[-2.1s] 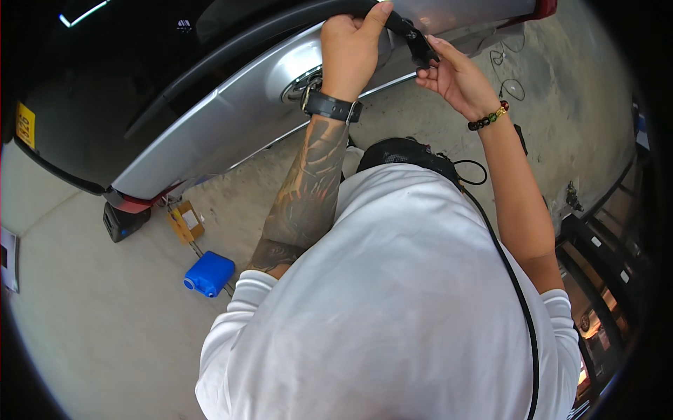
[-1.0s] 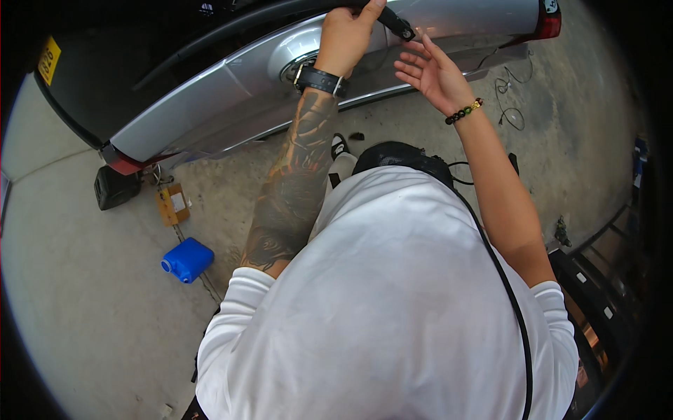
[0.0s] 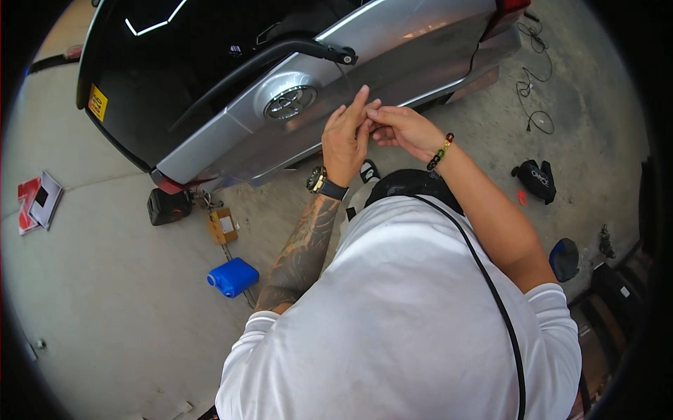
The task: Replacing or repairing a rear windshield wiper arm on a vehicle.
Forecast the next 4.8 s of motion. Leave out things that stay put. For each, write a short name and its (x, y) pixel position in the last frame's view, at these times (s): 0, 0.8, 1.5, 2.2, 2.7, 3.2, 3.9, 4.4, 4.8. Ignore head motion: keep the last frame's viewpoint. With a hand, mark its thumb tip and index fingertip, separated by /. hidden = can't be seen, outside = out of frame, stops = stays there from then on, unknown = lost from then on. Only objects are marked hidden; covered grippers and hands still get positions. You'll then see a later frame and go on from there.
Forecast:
small metal nut: (367, 113) (362, 78) (357, 59) (359, 62) (359, 60) (359, 62) (356, 60) stops
left hand: (367, 118)/(363, 85) (348, 66)/(356, 54) (341, 64)/(348, 50) (343, 64)/(348, 54) (336, 59)/(340, 46) (328, 63)/(339, 46) (327, 61)/(337, 43) (327, 60)/(337, 42) (321, 58)/(333, 40)
right hand: (374, 110)/(367, 121) (366, 77)/(364, 72) (358, 65)/(363, 57) (363, 68)/(366, 60) (365, 65)/(370, 58) (363, 68)/(368, 61) (362, 68)/(366, 60) (363, 66)/(369, 60) (354, 66)/(364, 64)

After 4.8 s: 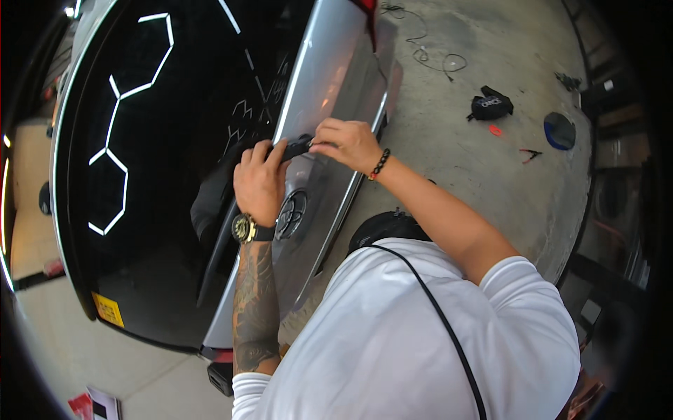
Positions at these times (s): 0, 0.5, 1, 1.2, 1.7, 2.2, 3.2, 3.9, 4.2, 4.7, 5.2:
small metal nut: (310, 144) (310, 145) (306, 144) (311, 138) (311, 141) (306, 144) (308, 142) (308, 141) (302, 147) (307, 148) (288, 161)
right hand: (314, 149)/(320, 142) (316, 150)/(316, 143) (317, 171)/(328, 164) (323, 166)/(319, 140) (320, 143)/(319, 136) (312, 146)/(315, 140) (314, 141)/(314, 137) (307, 144)/(312, 139) (352, 169)/(348, 154) (512, 151)/(511, 151) (530, 125)/(530, 126)

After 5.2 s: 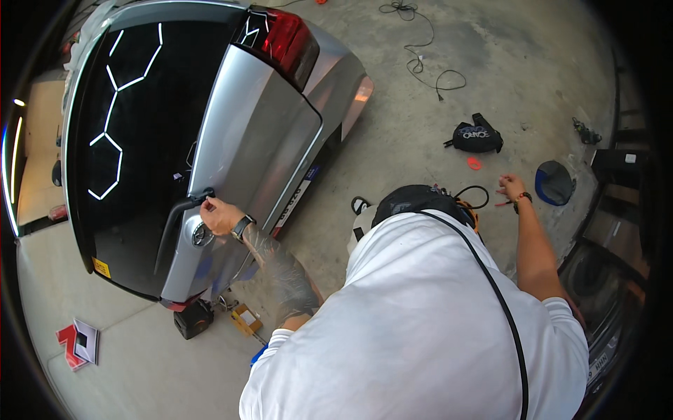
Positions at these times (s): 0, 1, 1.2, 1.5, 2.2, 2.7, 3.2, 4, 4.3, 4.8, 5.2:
black plastic wiper nut cover: (448, 144) (448, 144) (448, 144) (448, 144) (448, 144) (448, 144) (445, 149) (456, 139) (457, 156) (354, 221) (258, 233)
left hand: (208, 198)/(208, 201) (217, 182)/(219, 188) (219, 181)/(215, 193) (217, 184)/(202, 198) (297, 160)/(295, 165) (422, 152)/(423, 145) (438, 160)/(440, 158) (452, 149)/(452, 138) (451, 168)/(453, 138) (353, 235)/(342, 217) (257, 246)/(248, 236)
right hand: (500, 178)/(501, 178) (490, 160)/(485, 150) (492, 158)/(493, 155) (491, 178)/(491, 178) (487, 172)/(488, 173) (481, 278)/(478, 279) (425, 292)/(421, 294) (471, 167)/(467, 168) (465, 165)/(463, 149) (376, 206)/(360, 218) (266, 215)/(263, 235)

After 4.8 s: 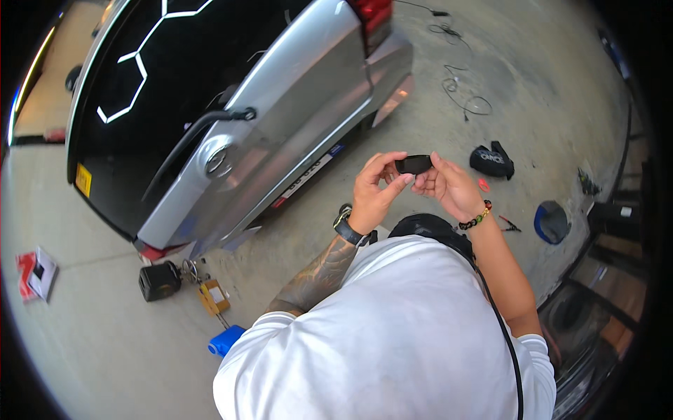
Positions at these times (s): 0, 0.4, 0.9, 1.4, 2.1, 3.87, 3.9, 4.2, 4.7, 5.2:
black plastic wiper nut cover: (413, 165) (302, 161) (272, 161) (274, 143) (283, 133) (304, 140) (303, 140) (290, 132) (280, 123) (272, 124)
left hand: (410, 178)/(404, 157) (293, 175)/(286, 161) (269, 176)/(263, 166) (285, 151)/(272, 134) (285, 145)/(275, 130) (302, 152)/(290, 138) (302, 151)/(289, 139) (290, 142)/(274, 133) (275, 130)/(266, 130) (266, 129)/(260, 131)
right hand: (439, 154)/(418, 166) (313, 146)/(300, 168) (267, 150)/(265, 158) (277, 150)/(262, 129) (289, 124)/(283, 121) (303, 122)/(296, 127) (303, 122)/(296, 126) (296, 115)/(292, 120) (289, 112)/(285, 121) (283, 114)/(281, 123)

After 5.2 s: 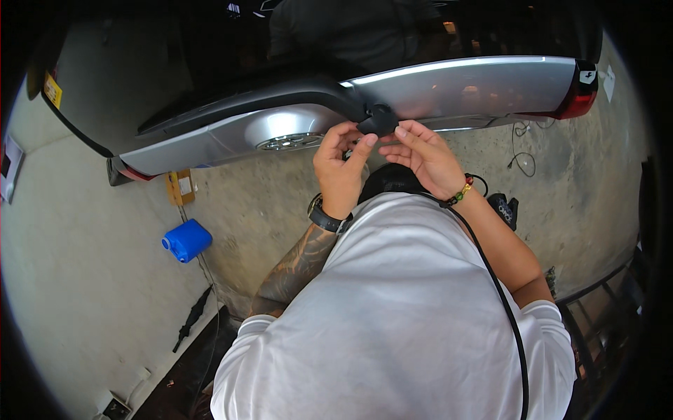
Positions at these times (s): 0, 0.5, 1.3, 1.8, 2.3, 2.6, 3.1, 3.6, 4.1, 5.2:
black plastic wiper nut cover: (379, 124) (404, 142) (398, 148) (404, 146) (402, 153) (399, 156) (401, 156) (404, 154) (396, 146) (397, 146)
left hand: (374, 137)/(360, 126) (395, 168)/(388, 150) (397, 175)/(393, 143) (395, 163)/(404, 158) (389, 161)/(400, 151) (400, 184)/(405, 157) (402, 188)/(412, 165) (398, 184)/(412, 163) (395, 176)/(394, 147) (403, 168)/(390, 138)
right hand: (403, 126)/(389, 128) (405, 156)/(414, 132) (408, 161)/(400, 135) (429, 140)/(414, 123) (418, 146)/(399, 131) (413, 151)/(390, 137) (416, 151)/(389, 133) (416, 150)/(393, 129) (403, 151)/(399, 123) (407, 134)/(400, 121)

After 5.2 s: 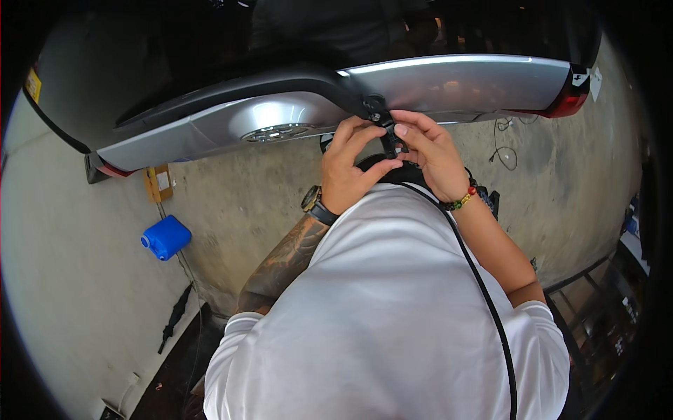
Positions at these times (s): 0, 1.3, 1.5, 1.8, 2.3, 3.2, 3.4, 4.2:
black rear wiper arm: (252, 82) (252, 82) (252, 82) (252, 82) (252, 82) (252, 82) (252, 82) (237, 80)
black plastic wiper nut cover: (390, 140) (392, 136) (392, 135) (389, 134) (380, 116) (373, 111) stops
left hand: (394, 162)/(382, 131) (399, 156)/(386, 110) (400, 153)/(388, 110) (395, 151)/(386, 110) (395, 146)/(375, 104) (311, 119)/(306, 99) (245, 102)/(256, 87) (227, 78)/(243, 80)
right hand: (400, 127)/(392, 114) (404, 124)/(399, 110) (403, 120)/(399, 110) (405, 118)/(398, 113) (408, 115)/(397, 106) (416, 113)/(416, 98) (423, 122)/(420, 117) (409, 134)/(407, 123)

